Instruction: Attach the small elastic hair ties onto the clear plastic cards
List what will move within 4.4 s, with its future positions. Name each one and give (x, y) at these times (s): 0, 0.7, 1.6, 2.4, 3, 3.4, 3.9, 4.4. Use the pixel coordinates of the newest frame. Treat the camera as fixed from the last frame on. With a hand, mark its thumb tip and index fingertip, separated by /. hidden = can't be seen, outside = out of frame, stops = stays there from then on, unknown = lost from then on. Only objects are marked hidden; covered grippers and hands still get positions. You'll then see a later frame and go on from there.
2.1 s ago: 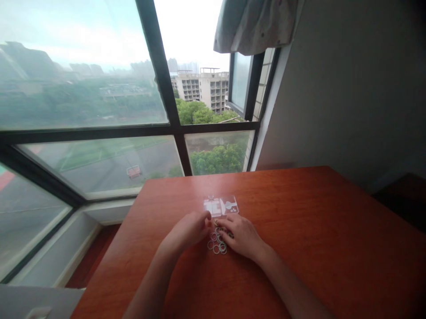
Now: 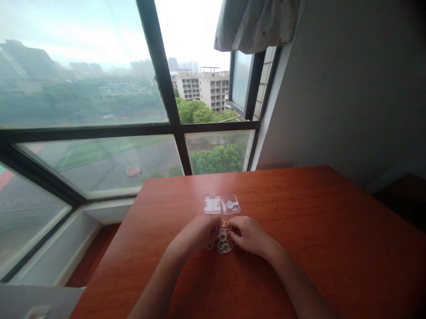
small pale hair tie: hidden hidden (227, 234) (225, 217) (206, 202) (208, 201) hidden hidden
small white hair tie: hidden hidden hidden (234, 240) (234, 240) (234, 240) (234, 240) (233, 222)
left hand: (214, 231)/(216, 237) (207, 249)/(211, 238) (210, 226)/(210, 228) (221, 220)/(223, 223) (205, 199)/(205, 199) (205, 200)/(206, 201) (203, 203)/(204, 203) (216, 209)/(217, 210)
right hand: (230, 232)/(229, 235) (231, 229)/(225, 224) (229, 236)/(230, 238) (227, 221)/(228, 223) (230, 222)/(229, 224) (231, 221)/(230, 224) (236, 239)/(235, 239) (235, 221)/(235, 224)

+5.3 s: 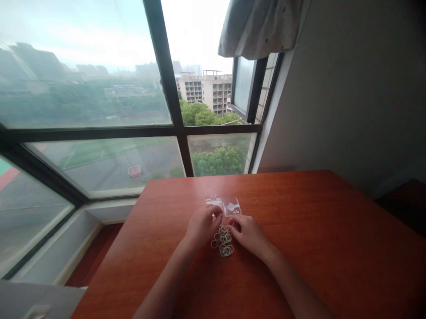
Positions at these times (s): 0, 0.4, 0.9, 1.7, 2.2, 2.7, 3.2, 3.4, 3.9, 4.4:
small white hair tie: (226, 225) (228, 217) (207, 204) hidden hidden hidden hidden hidden hidden hidden
small pale hair tie: hidden hidden hidden (229, 243) (231, 242) (232, 217) (203, 201) (204, 201) (207, 204) hidden
left hand: (220, 216)/(222, 218) (226, 220)/(228, 221) (205, 202)/(206, 203) (207, 204)/(208, 205) (209, 207)/(211, 206) (229, 219)/(230, 221) (203, 200)/(203, 202) (203, 199)/(202, 200) (205, 201)/(205, 202) (206, 202)/(206, 202)
right hand: (231, 226)/(230, 228) (232, 218)/(232, 220) (232, 223)/(229, 224) (234, 247)/(231, 249) (236, 241)/(233, 244) (235, 219)/(234, 221) (234, 220)/(232, 222) (233, 224)/(229, 224) (232, 231)/(230, 233) (232, 248)/(227, 250)

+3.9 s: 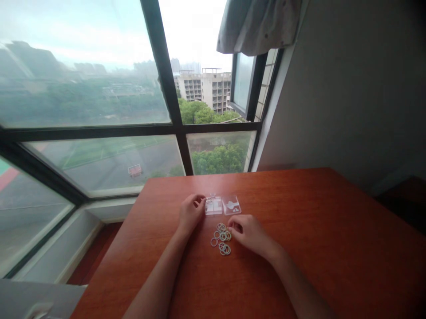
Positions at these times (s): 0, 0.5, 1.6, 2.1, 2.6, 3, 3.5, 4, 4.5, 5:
small pale blue hair tie: (227, 251) (226, 248) (229, 226) (231, 214) (207, 202) (207, 203) hidden hidden hidden hidden
small pale blue hair tie: hidden hidden (221, 246) (221, 246) (221, 246) (221, 246) (221, 246) (225, 242) (230, 225) (231, 215)
left hand: (205, 199)/(205, 200) (205, 201)/(206, 201) (208, 203)/(209, 203) (228, 218)/(231, 218) (206, 201)/(206, 202) (205, 202)/(205, 202) (205, 202)/(206, 202) (206, 203)/(208, 202) (212, 206)/(214, 205) (227, 219)/(230, 220)
right hand: (231, 229)/(230, 231) (231, 246)/(227, 248) (233, 227)/(230, 228) (235, 216)/(234, 217) (234, 220)/(232, 221) (232, 230)/(231, 232) (229, 245)/(225, 247) (232, 244)/(226, 248) (234, 226)/(232, 227) (235, 218)/(232, 219)

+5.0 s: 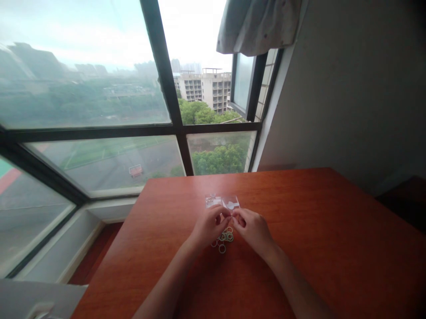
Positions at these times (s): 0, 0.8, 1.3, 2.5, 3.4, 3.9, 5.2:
small pale blue hair tie: (231, 215) (204, 201) (206, 202) hidden hidden hidden hidden
small pale green hair tie: hidden hidden (229, 237) (227, 237) (230, 217) (208, 204) hidden
left hand: (227, 219)/(230, 220) (204, 199)/(203, 201) (205, 202)/(205, 202) (209, 207)/(211, 206) (226, 220)/(227, 222) (206, 207)/(206, 208) (206, 212)/(208, 212)
right hand: (235, 219)/(233, 219) (235, 220)/(233, 222) (233, 231)/(232, 229) (231, 237)/(228, 237) (233, 218)/(232, 219) (233, 220)/(232, 220) (225, 237)/(223, 238)

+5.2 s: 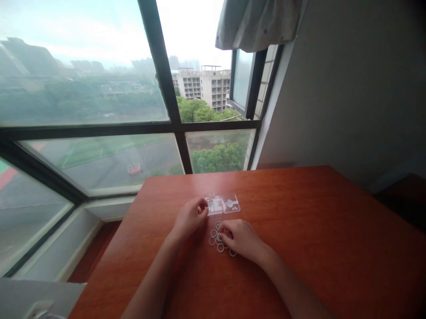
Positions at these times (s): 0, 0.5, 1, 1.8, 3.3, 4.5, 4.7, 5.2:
small pale hair tie: (219, 228) (226, 221) (227, 213) (209, 204) hidden hidden hidden hidden
small pale green hair tie: (232, 253) (232, 253) (232, 253) (232, 253) (232, 249) (231, 216) (226, 212) (210, 206)
left hand: (205, 210)/(206, 210) (207, 210)/(209, 209) (223, 216)/(225, 215) (207, 205)/(208, 204) (207, 205)/(209, 205) (230, 218)/(231, 219) (222, 213)/(223, 215) (207, 208)/(209, 208)
right hand: (224, 235)/(222, 236) (229, 220)/(229, 221) (231, 216)/(231, 217) (230, 219)/(229, 221) (236, 243)/(234, 247) (234, 214)/(234, 217) (234, 216)/(234, 217) (225, 244)/(219, 245)

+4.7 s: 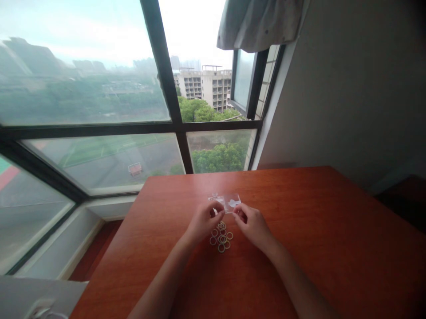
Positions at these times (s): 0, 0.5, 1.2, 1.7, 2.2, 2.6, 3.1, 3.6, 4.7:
small pale green hair tie: (227, 212) (211, 206) hidden hidden hidden hidden hidden hidden hidden
small pale blue hair tie: (221, 248) (221, 247) (227, 229) (229, 215) (215, 209) (211, 207) hidden hidden hidden
small pale hair tie: hidden hidden hidden hidden (224, 239) (222, 239) (222, 238) (227, 222) (212, 207)
left hand: (223, 213)/(223, 215) (208, 208)/(210, 208) (211, 206)/(212, 209) (226, 216)/(227, 217) (214, 210)/(215, 212) (207, 208)/(208, 209) (207, 206)/(209, 207) (215, 209)/(217, 211) (211, 208)/(211, 210)
right hand: (235, 215)/(235, 217) (226, 244)/(220, 245) (229, 228)/(226, 230) (231, 216)/(231, 218) (229, 222)/(227, 224) (225, 239)/(220, 240) (224, 240)/(221, 240) (229, 222)/(228, 223) (227, 225)/(225, 225)

